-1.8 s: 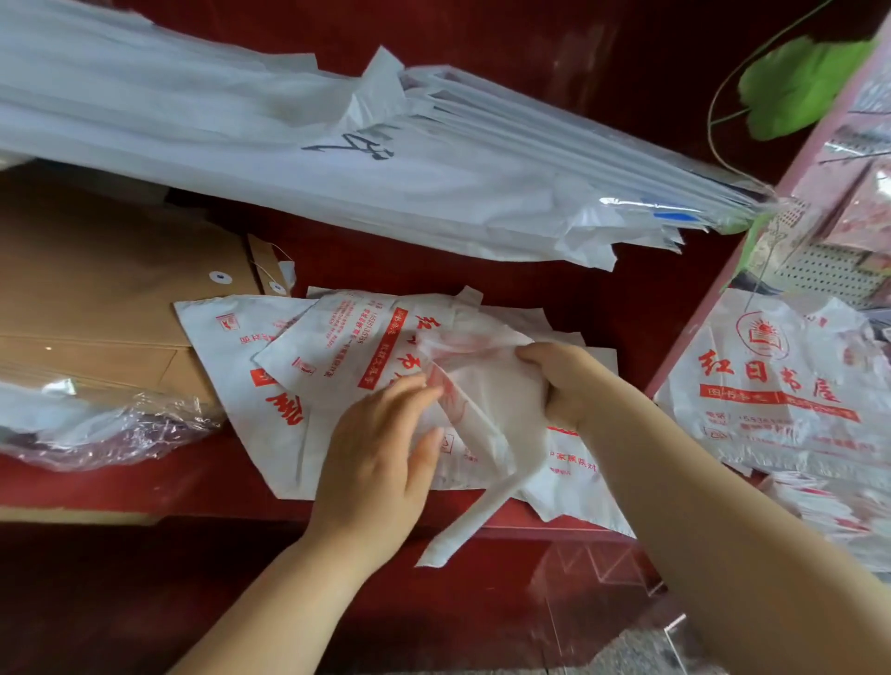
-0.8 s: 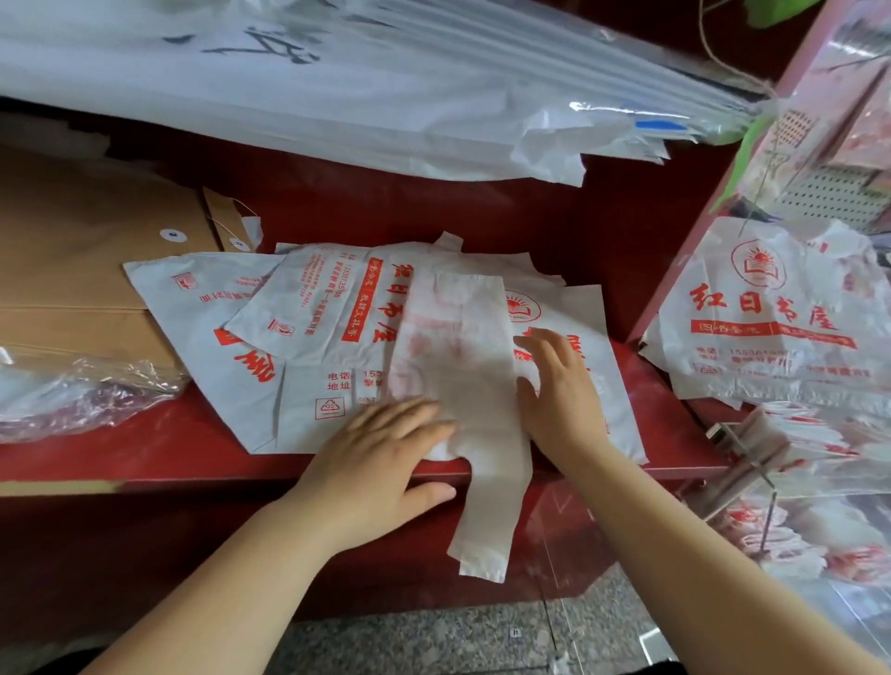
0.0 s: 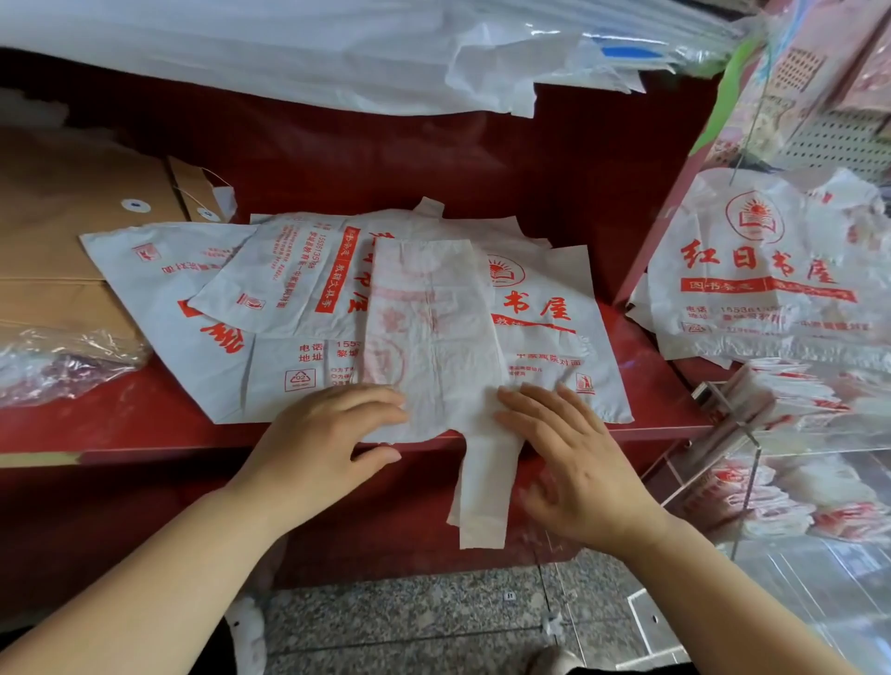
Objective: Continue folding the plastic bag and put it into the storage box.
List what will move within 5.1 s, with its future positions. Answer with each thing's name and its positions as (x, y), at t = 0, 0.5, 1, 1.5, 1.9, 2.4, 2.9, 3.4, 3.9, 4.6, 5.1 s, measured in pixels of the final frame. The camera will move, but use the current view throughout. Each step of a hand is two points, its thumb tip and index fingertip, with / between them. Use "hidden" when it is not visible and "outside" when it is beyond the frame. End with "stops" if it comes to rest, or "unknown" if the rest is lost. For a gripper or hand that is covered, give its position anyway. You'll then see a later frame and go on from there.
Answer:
white plastic bag with red print: (434, 345) (428, 360) (423, 340) (423, 342) (426, 342) (420, 360) (415, 360) (403, 360) (407, 374) (420, 370) (418, 371)
left hand: (403, 454)/(403, 431) (372, 442)/(380, 442) (369, 369)/(369, 377) (374, 384)/(372, 367) (413, 455)/(421, 428) (382, 429)/(399, 419) (357, 370)/(360, 384) (390, 381)/(369, 342) (361, 435)/(389, 424) (353, 385)/(356, 355) (366, 371)/(352, 313)
right hand: (524, 474)/(493, 410) (498, 427)/(478, 421) (493, 365)/(509, 411) (494, 372)/(502, 335) (484, 378)/(475, 370) (501, 429)/(476, 401) (488, 355)/(484, 375) (476, 339)/(480, 348) (436, 422)/(432, 362) (463, 406)/(482, 425) (475, 366)/(485, 328)

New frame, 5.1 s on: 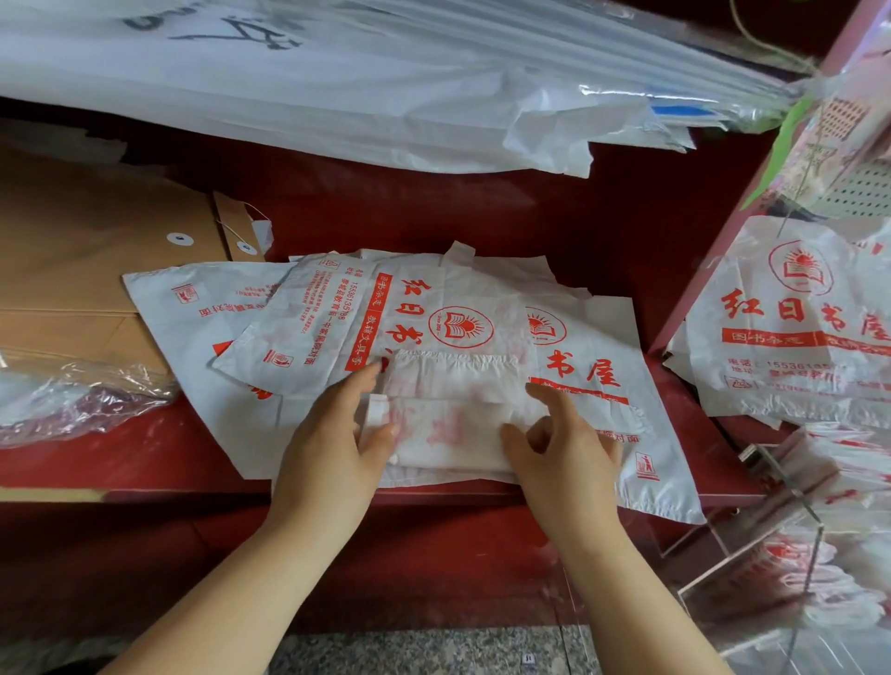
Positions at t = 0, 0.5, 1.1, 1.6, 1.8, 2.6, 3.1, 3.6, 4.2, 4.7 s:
white plastic bag with red print: (448, 418) (449, 430) (447, 432) (452, 458) (459, 467) (849, 430) outside outside outside hidden
left hand: (395, 417)/(383, 355) (410, 482)/(413, 428) (398, 414)/(381, 369) (436, 503)/(423, 447) (416, 472)/(424, 458) (799, 417)/(815, 414) outside outside outside (748, 539)/(735, 554)
right hand: (508, 415)/(518, 375) (467, 502)/(479, 439) (515, 424)/(531, 377) (472, 478)/(479, 440) (509, 475)/(494, 459) outside outside outside outside outside/(872, 450)

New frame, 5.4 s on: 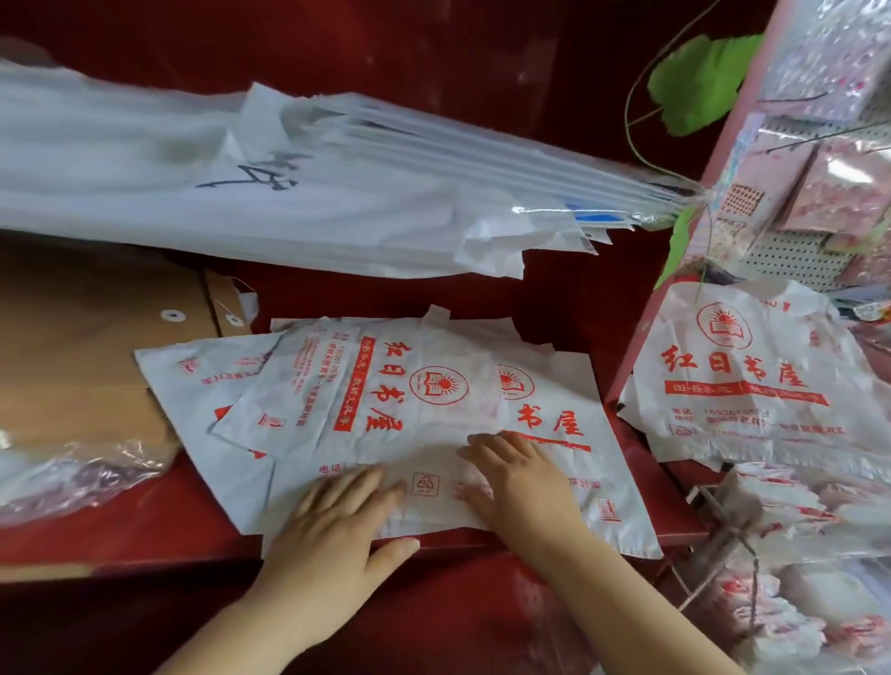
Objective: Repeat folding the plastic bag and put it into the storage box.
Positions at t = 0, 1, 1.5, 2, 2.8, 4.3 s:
white plastic bag with red print: (365, 390) (400, 453) (401, 461) (395, 455) (404, 464) (399, 451)
left hand: (407, 492)/(398, 528) (265, 529)/(264, 527) (237, 433)/(233, 473) (247, 457)/(237, 465) (338, 490)/(349, 415) (350, 464)/(340, 408)
right hand: (452, 507)/(450, 479) (531, 504)/(532, 499) (501, 420)/(500, 435) (481, 404)/(480, 418) (487, 352)/(495, 337) (371, 406)/(372, 400)

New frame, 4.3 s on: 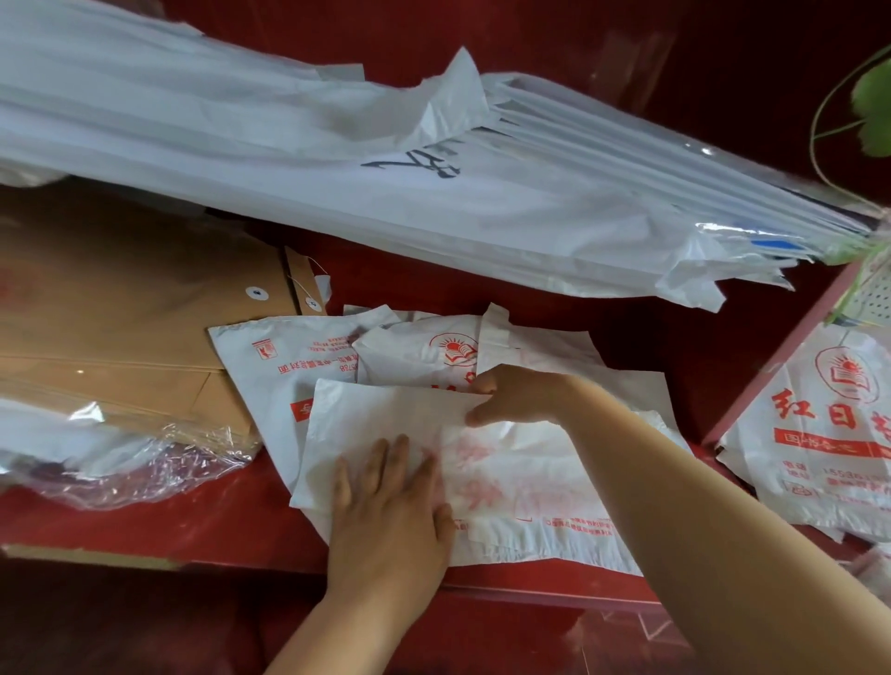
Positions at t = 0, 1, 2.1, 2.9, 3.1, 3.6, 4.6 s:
white plastic bag with red print: (452, 457) (524, 469) (530, 491) (506, 465) (508, 466) (515, 473) (507, 495)
left hand: (447, 484)/(435, 419) (496, 546)/(497, 514) (491, 620)/(505, 560) (452, 527)/(430, 560) (449, 561)/(439, 551) (518, 606)/(487, 563) (436, 540)/(469, 519)
right hand: (461, 419)/(458, 411) (602, 512)/(598, 467) (608, 602)/(591, 572) (560, 486)/(591, 528) (557, 485)/(577, 491) (559, 591)/(552, 537) (590, 573)/(576, 570)

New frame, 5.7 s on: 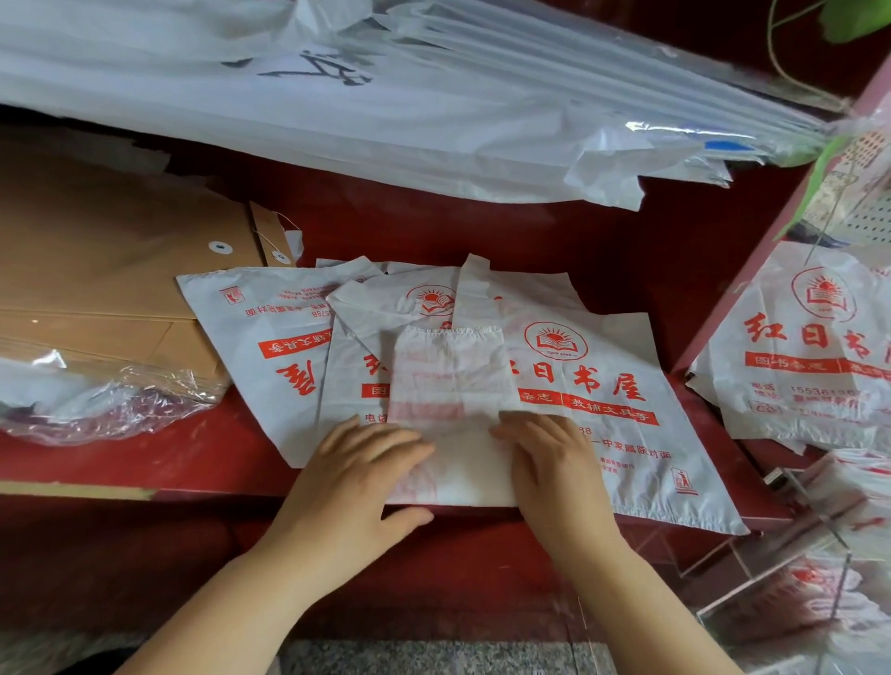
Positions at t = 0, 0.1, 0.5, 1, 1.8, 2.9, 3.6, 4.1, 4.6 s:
white plastic bag with red print: (452, 418) (460, 429) (476, 431) (468, 427) (477, 429) (459, 440) (450, 468) (484, 494) (798, 476)
left hand: (437, 511)/(434, 453) (429, 507)/(435, 462) (445, 476)/(450, 434) (409, 439)/(405, 369) (419, 464)/(435, 417) (393, 412)/(381, 364) (420, 500)/(422, 449) (447, 506)/(450, 525) (759, 458)/(755, 466)
right hand: (519, 453)/(487, 442) (504, 464)/(490, 457) (518, 498)/(508, 472) (521, 426)/(531, 396) (491, 489)/(518, 459) (523, 415)/(521, 410) (458, 478)/(474, 446) (538, 495)/(554, 502) outside

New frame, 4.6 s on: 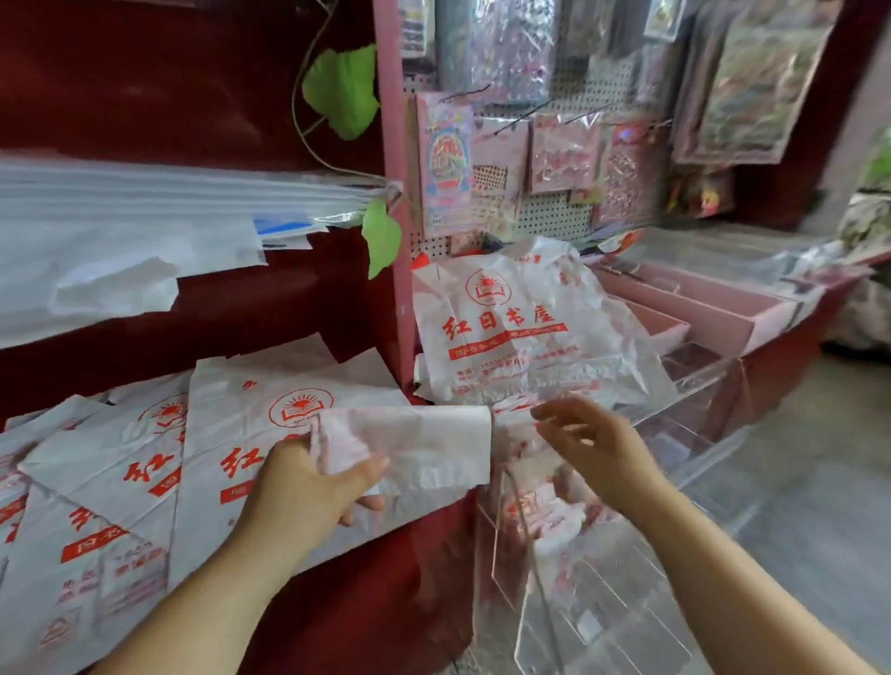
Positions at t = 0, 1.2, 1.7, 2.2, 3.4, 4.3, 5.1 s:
white plastic bag with red print: (406, 448) (557, 364) (580, 365) (584, 365) hidden hidden hidden
white plastic bag with red print: (285, 438) (285, 438) (285, 438) (285, 438) (285, 438) (292, 467) (319, 502)
left hand: (383, 446)/(371, 456) (538, 357)/(531, 362) (573, 364)/(564, 368) (576, 389)/(572, 394) (416, 506)/(427, 501) (122, 607)/(163, 592) (158, 627)/(170, 590)
right hand: (532, 423)/(525, 416) (590, 392)/(577, 375) (578, 385)/(586, 380) (586, 393)/(583, 394) (479, 401)/(464, 398) (234, 560)/(205, 544) (292, 633)/(250, 631)

